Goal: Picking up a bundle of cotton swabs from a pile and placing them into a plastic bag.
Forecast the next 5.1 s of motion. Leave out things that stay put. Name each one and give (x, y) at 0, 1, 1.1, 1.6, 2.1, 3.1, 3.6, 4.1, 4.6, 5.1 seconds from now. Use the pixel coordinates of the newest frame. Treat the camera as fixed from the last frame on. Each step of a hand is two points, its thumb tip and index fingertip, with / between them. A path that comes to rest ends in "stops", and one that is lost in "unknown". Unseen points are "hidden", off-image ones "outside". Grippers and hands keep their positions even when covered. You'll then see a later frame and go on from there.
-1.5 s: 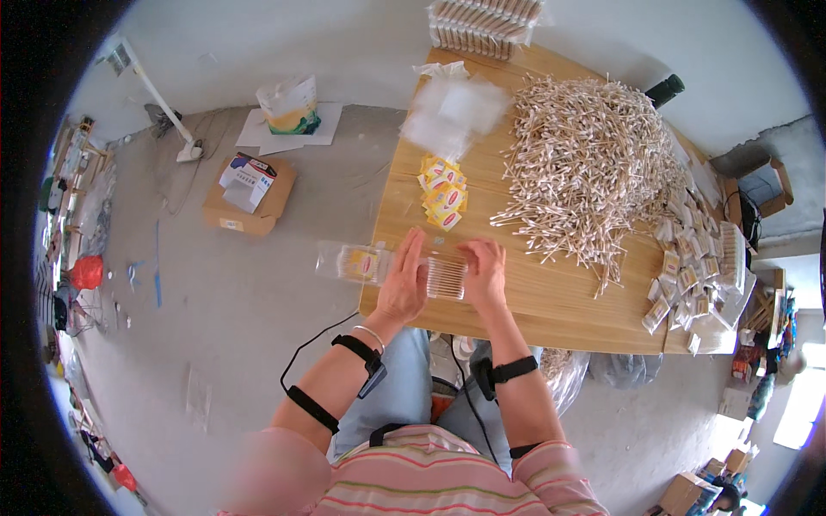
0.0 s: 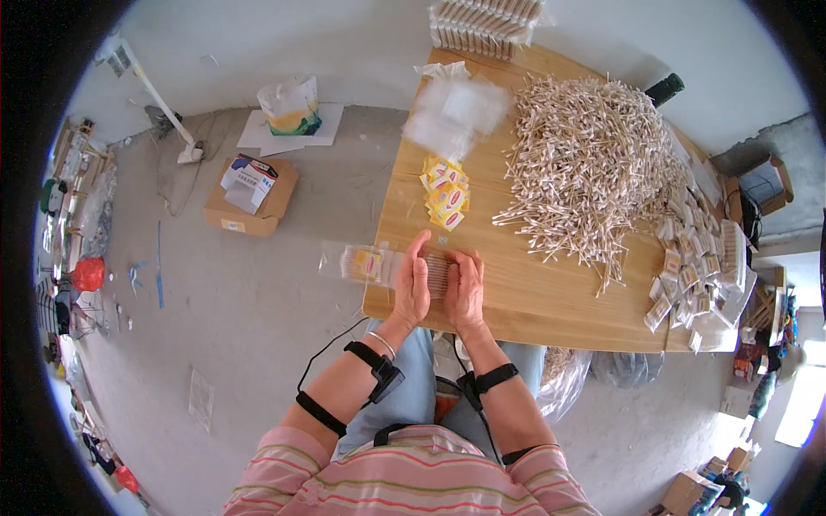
left hand: (421, 259)/(425, 234) (421, 256)/(429, 232) (420, 255)/(428, 231) (422, 251)/(430, 231) (432, 321)/(431, 288) (440, 319)/(432, 283) (444, 315)/(433, 276) (447, 307)/(434, 270) (447, 300)/(434, 264) (445, 297)/(435, 261)
right hand: (455, 267)/(452, 252) (450, 273)/(464, 245) (452, 276)/(468, 246) (423, 305)/(457, 261) (427, 304)/(460, 256) (431, 303)/(460, 254) (430, 303)/(459, 256) (432, 300)/(458, 256) stops

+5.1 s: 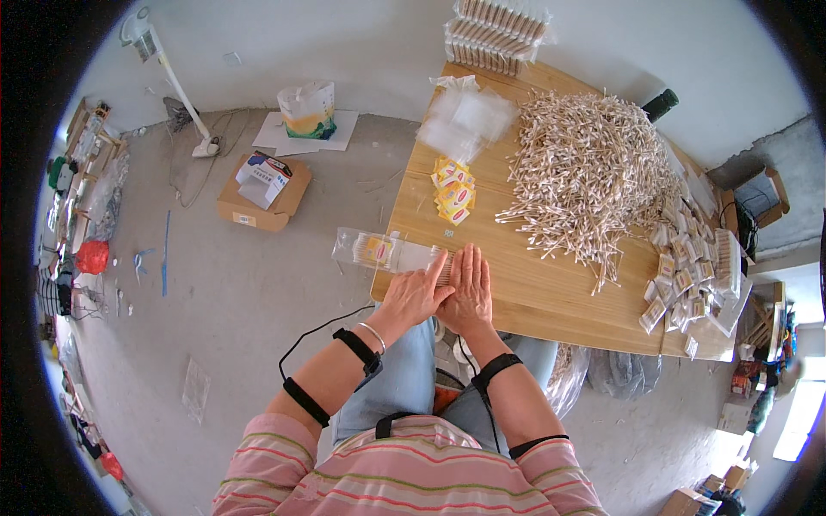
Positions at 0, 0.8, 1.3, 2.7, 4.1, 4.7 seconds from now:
bundle of cotton swabs: (445, 266) (447, 267) (439, 270) (410, 262) (393, 261) (383, 254)
left hand: (447, 288)/(439, 255) (440, 281)/(438, 257) (440, 246)/(439, 232) (400, 241)/(408, 225) (367, 247)/(367, 228) (349, 237)/(364, 224)
right hand: (436, 287)/(461, 251) (423, 296)/(461, 253) (417, 297)/(459, 253) (401, 277)/(427, 248) (381, 281)/(409, 243) (392, 256)/(415, 226)

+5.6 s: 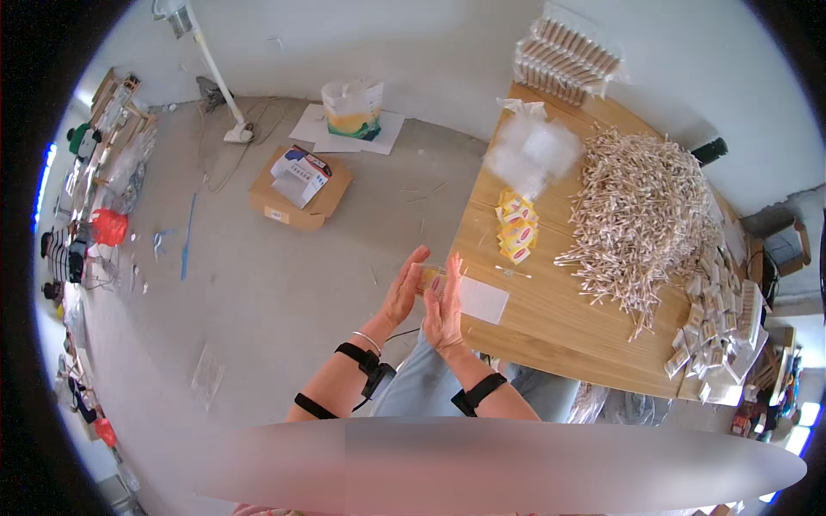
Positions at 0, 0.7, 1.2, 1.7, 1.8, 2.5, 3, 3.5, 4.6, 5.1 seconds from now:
bundle of cotton swabs: hidden hidden (570, 266) (531, 297) (532, 297) (510, 301) (508, 309) (516, 297) (510, 297) (519, 310)
left hand: (415, 264)/(423, 248) (489, 307)/(496, 291) (497, 312)/(500, 309) (497, 311)/(500, 307) (498, 311)/(501, 308) (500, 309)/(507, 286) (498, 314)/(503, 305) (504, 307)/(509, 287) (503, 311)/(506, 306) (505, 312)/(510, 282)
right hand: (432, 289)/(455, 258) (501, 311)/(503, 301) (546, 278)/(560, 260) (569, 312)/(577, 292) (577, 311)/(587, 291) (518, 305)/(517, 290) (535, 281)/(533, 274) (536, 298)/(538, 279) (523, 292)/(522, 281) (547, 315)/(558, 298)

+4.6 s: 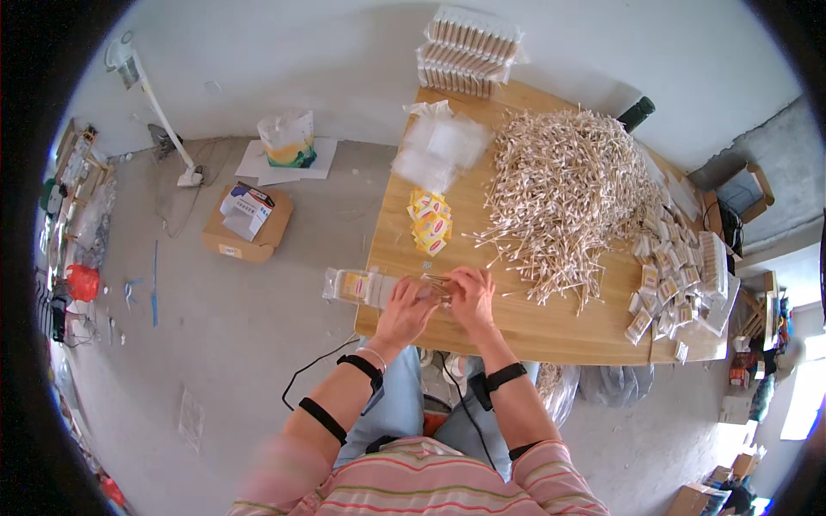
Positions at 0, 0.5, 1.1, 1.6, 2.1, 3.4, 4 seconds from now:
bundle of cotton swabs: (439, 290) (450, 302) (455, 291) (462, 294) (470, 292) (460, 298) (452, 294)
left hand: (434, 305)/(436, 299) (437, 306)/(436, 276) (445, 299)/(444, 273) (443, 295)/(443, 281) (439, 290)/(438, 285) (445, 305)/(446, 299) (449, 309)/(448, 274)
right hand: (453, 284)/(449, 274) (481, 302)/(488, 283) (473, 306)/(475, 291) (511, 310)/(510, 304) (489, 308)/(494, 297) (506, 297)/(506, 288) (470, 286)/(474, 269)

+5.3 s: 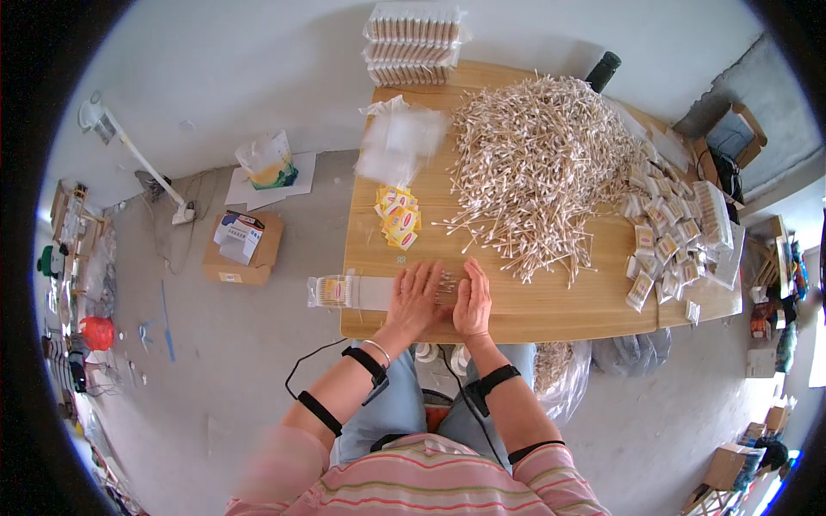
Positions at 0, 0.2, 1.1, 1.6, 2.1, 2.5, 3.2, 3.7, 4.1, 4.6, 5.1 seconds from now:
bundle of cotton swabs: (444, 285) (432, 286) (412, 289) (415, 282) (417, 278) (421, 276) (426, 281) (434, 293) (435, 296) (434, 298) (432, 291)
left hand: (443, 301)/(433, 263) (412, 279)/(393, 253) (391, 272)/(396, 254) (393, 271)/(396, 252) (394, 272)/(397, 253) (394, 270)/(398, 253) (391, 265)/(393, 246) (436, 299)/(430, 267) (436, 303)/(429, 273) (435, 296)/(425, 270) (419, 285)/(411, 259)
right hand: (464, 281)/(466, 264) (466, 275)/(470, 259) (411, 318)/(424, 276) (415, 294)/(426, 251) (412, 298)/(421, 257) (424, 300)/(433, 259) (432, 288)/(441, 256) (469, 248)/(482, 235) (465, 267)/(462, 261) (477, 260)/(475, 249) (446, 278)/(440, 267)

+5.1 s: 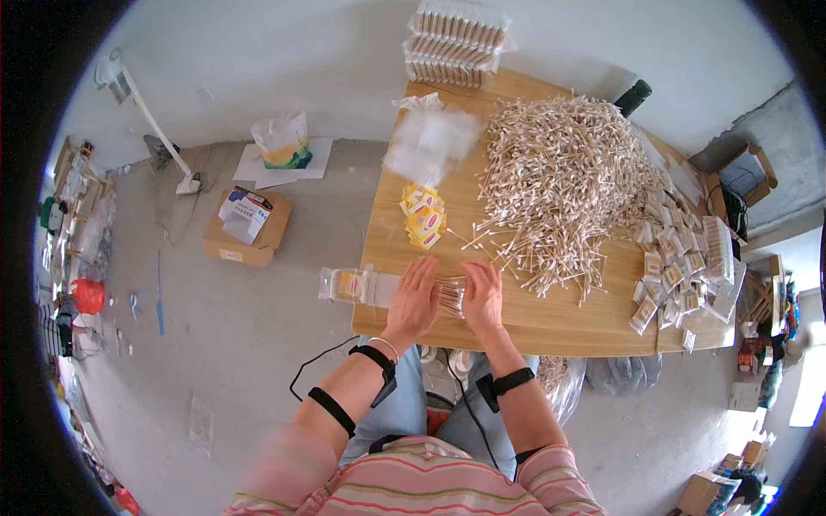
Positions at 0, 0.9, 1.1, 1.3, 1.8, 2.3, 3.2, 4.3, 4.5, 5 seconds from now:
bundle of cotton swabs: (449, 294) (448, 289) (446, 289) (435, 293) (435, 295) (442, 292) (430, 294) (443, 300) (439, 301) (445, 296)
left hand: (436, 287)/(432, 259) (437, 290)/(445, 261) (433, 287)/(436, 259) (423, 279)/(424, 253) (421, 276)/(423, 251) (418, 271)/(418, 251) (411, 285)/(409, 259) stops
right hand: (464, 283)/(460, 271) (459, 275)/(460, 254) (459, 278)/(463, 255) (440, 307)/(448, 278) (424, 325)/(436, 287) (444, 309)/(464, 273) (434, 307)/(446, 274) (467, 271)/(467, 263) (459, 297)/(456, 290) (456, 309)/(453, 304)

